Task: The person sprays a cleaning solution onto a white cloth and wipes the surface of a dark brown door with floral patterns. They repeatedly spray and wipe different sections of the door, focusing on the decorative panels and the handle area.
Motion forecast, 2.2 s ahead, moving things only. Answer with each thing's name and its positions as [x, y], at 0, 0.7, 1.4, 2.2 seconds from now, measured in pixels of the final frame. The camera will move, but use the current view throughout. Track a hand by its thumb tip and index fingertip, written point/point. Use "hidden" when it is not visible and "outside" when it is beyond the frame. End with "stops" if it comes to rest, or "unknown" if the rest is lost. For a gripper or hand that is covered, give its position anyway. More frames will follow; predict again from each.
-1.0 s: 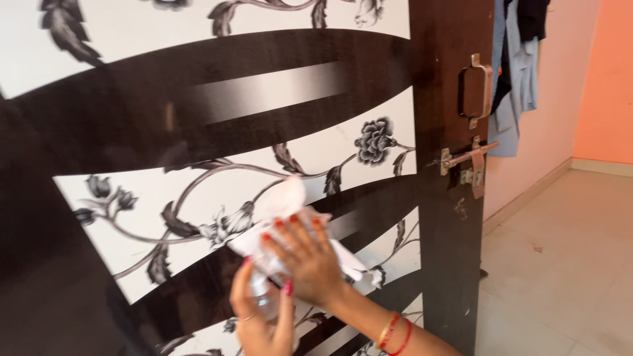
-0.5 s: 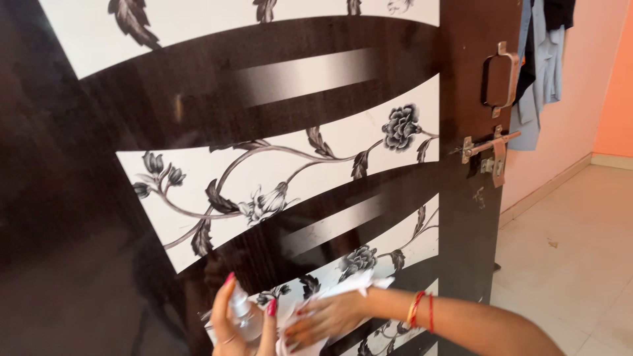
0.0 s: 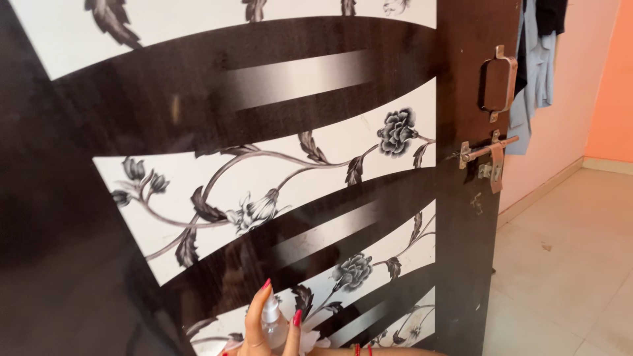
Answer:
white cloth: [309, 343] [414, 251] [396, 264] [403, 226]
small clear spray bottle: [275, 327] [380, 306] [377, 305] [406, 270]
left hand: [294, 315]/[260, 290] [383, 305]/[380, 273] [393, 294]/[382, 264] [411, 266]/[398, 239]
right hand: outside [388, 270]/[396, 249] [386, 277]/[392, 256] [395, 239]/[396, 218]

